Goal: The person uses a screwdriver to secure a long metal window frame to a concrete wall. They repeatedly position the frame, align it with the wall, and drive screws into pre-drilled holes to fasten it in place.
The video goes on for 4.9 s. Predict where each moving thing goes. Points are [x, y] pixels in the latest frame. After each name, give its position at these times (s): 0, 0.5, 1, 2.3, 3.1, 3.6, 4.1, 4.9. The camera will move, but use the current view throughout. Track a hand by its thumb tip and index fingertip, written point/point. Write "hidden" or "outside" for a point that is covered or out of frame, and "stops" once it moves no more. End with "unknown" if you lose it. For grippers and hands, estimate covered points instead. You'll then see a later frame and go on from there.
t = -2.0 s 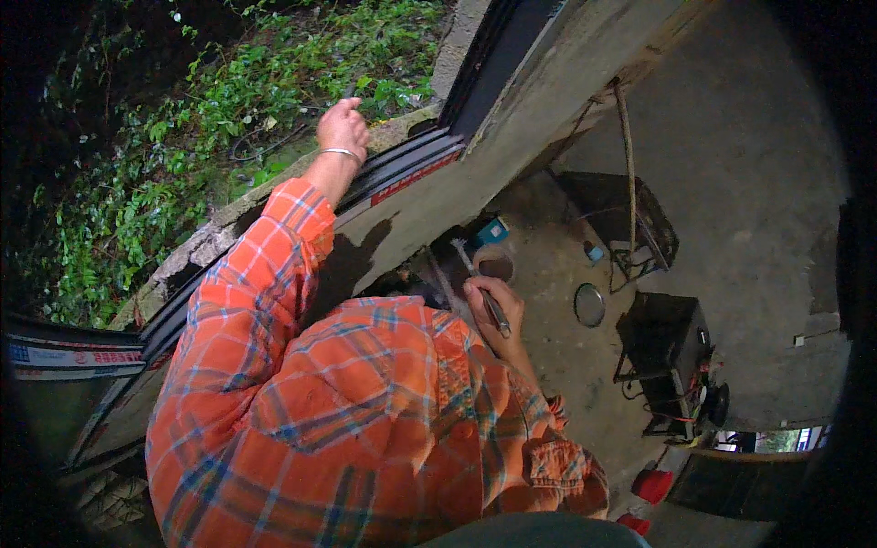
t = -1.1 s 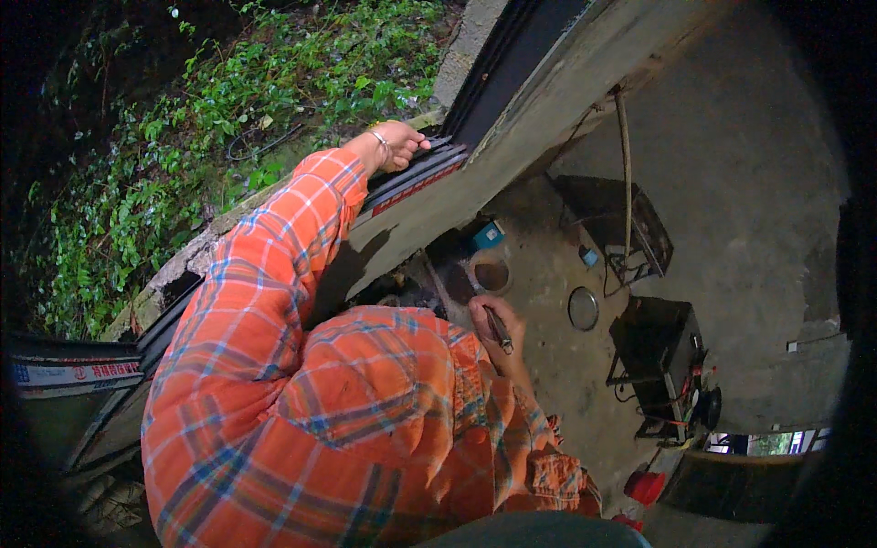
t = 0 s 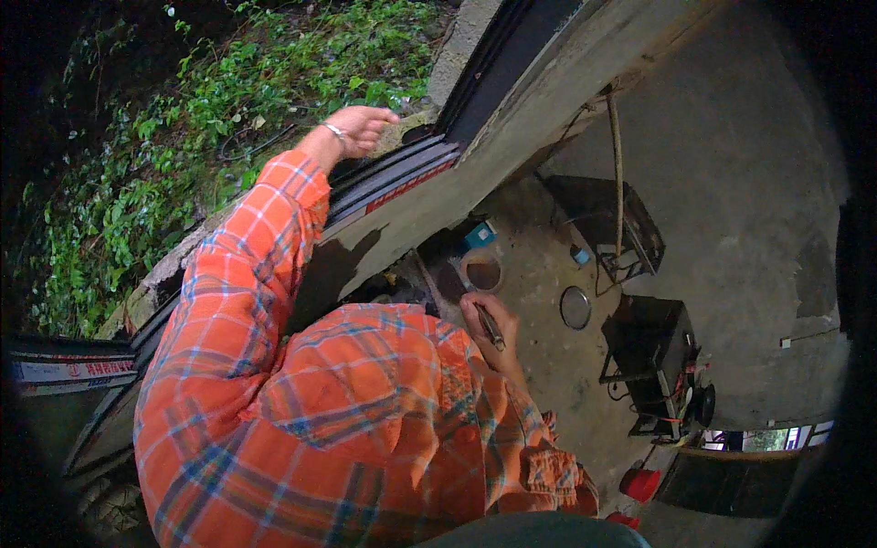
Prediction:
small metal-handled brush: [481, 310] [469, 306] [472, 307] [474, 302] [480, 306] [481, 299] [486, 304] [455, 208]
flat metal scraper blade: [408, 119] [409, 147] [429, 145] [373, 114] [441, 143] [429, 144] [434, 134] [266, 196]
left hand: [384, 111]/[387, 117] [391, 150]/[393, 158] [409, 174]/[410, 174] [368, 121]/[375, 124] [430, 166]/[424, 169] [419, 162]/[414, 163] [416, 133]/[423, 141] [259, 226]/[258, 225]
right hand: [470, 305]/[470, 300] [458, 304]/[457, 296] [458, 303]/[458, 297] [463, 302]/[462, 295] [468, 306]/[468, 297] [472, 303]/[470, 294] [477, 304]/[476, 296] [442, 205]/[440, 199]

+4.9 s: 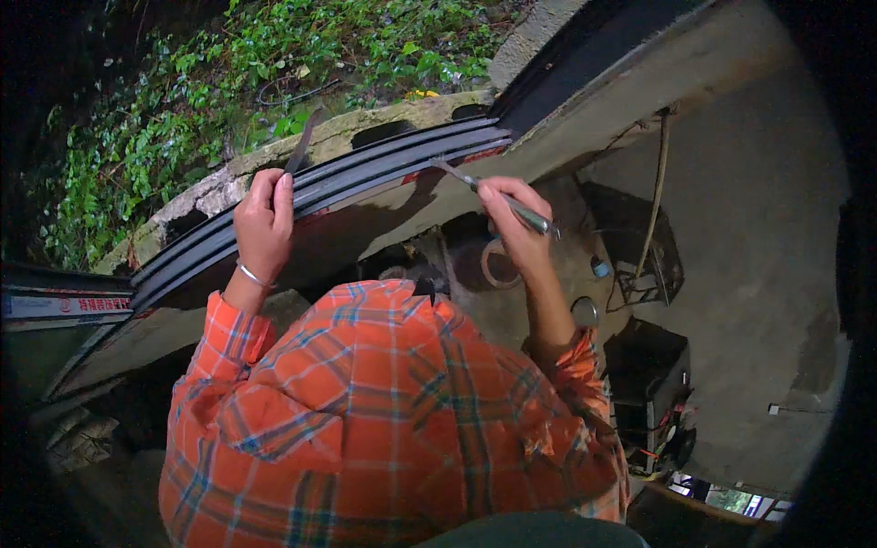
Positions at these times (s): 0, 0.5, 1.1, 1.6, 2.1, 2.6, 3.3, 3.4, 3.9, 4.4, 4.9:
small metal-handled brush: [500, 199] [550, 153] [504, 154] [412, 149] [390, 116] [371, 107] [204, 162] [199, 200] [162, 197] [234, 158] [165, 263]
flat metal scraper blade: [300, 148] [285, 153] [250, 162] [182, 191] [157, 209] [152, 221] [105, 261] [104, 265] [104, 262] [107, 257] [109, 283]
left hand: [287, 178]/[286, 177] [273, 187]/[272, 184] [242, 197]/[241, 194] [183, 224]/[180, 220] [166, 239]/[161, 235] [161, 255]/[159, 249] [128, 289]/[122, 284] [125, 293]/[120, 288] [122, 291]/[119, 284] [123, 285]/[123, 277] [122, 296]/[119, 289]
right hand: [488, 193]/[486, 186] [537, 149]/[537, 148] [488, 143]/[489, 146] [388, 145]/[390, 155] [366, 118]/[373, 128] [354, 100]/[363, 111] [191, 172]/[196, 183] [193, 200]/[199, 212] [150, 204]/[161, 213] [227, 168]/[233, 172] [157, 271]/[151, 271]

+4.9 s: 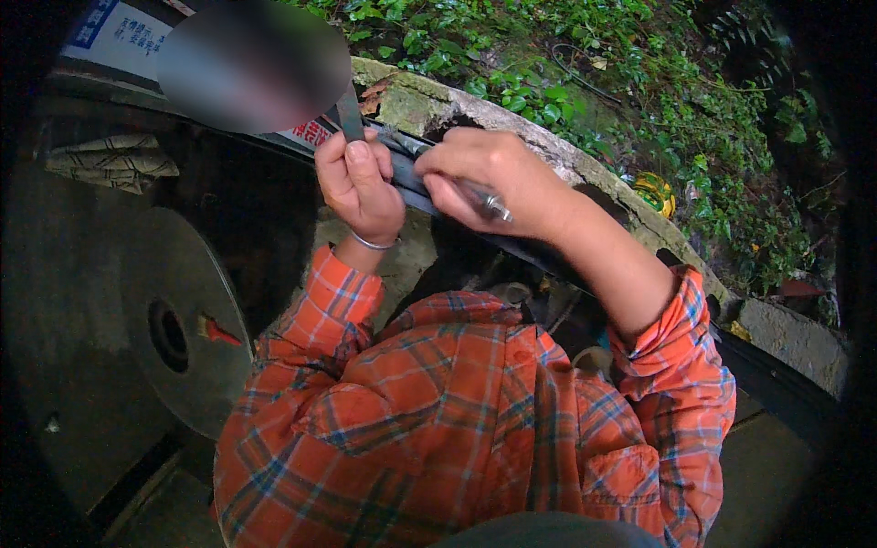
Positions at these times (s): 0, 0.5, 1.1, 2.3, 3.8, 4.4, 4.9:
small metal-handled brush: [463, 189] [500, 209] [723, 359] [707, 343] [717, 392] [668, 380] [665, 405]
flat metal scraper blade: [349, 112] [356, 112] [363, 73] [379, 50] [417, 60] [440, 85] [463, 103]
left hand: [356, 150]/[356, 133] [357, 138]/[364, 125] [364, 115]/[371, 108] [373, 92]/[375, 86] [402, 105]/[406, 96] [413, 127]/[417, 117] [432, 134]/[430, 124]
right hand: [441, 181]/[431, 172] [494, 213]/[496, 206] [719, 352]/[718, 347] [708, 337]/[704, 334] [726, 414]/[722, 403] [638, 370]/[649, 378] [640, 394]/[644, 400]

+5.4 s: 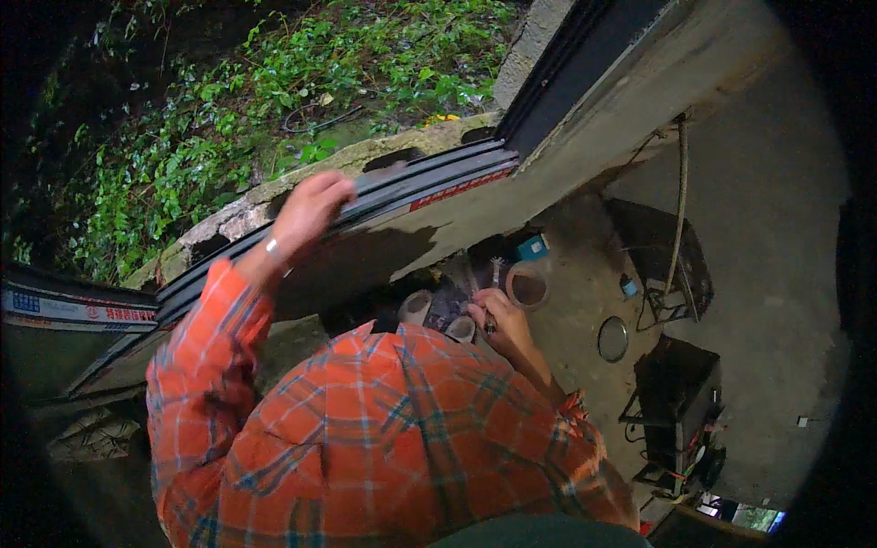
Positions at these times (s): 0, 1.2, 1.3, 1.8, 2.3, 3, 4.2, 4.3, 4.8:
small metal-handled brush: [484, 304] [536, 363] [532, 362] [521, 368] [526, 379] [522, 371] [524, 376] stops
flat metal scraper blade: [377, 175] [489, 144] [487, 144] [481, 143] [496, 146] [421, 116] [423, 103] [423, 102] [477, 145]
left hand: [350, 183]/[349, 199] [475, 137]/[473, 146] [436, 109]/[435, 117] [461, 158]/[455, 157] [485, 144]/[484, 152] [417, 113]/[415, 124] [446, 109]/[444, 114] [406, 105]/[405, 111] [454, 153]/[455, 152]
right hand: [475, 308]/[481, 304] [523, 354]/[525, 352] [523, 350]/[524, 350] [512, 357]/[515, 357] [516, 370]/[517, 370] [511, 361]/[516, 361] [512, 367]/[521, 365] [507, 366]/[513, 367] [499, 371]/[513, 368]

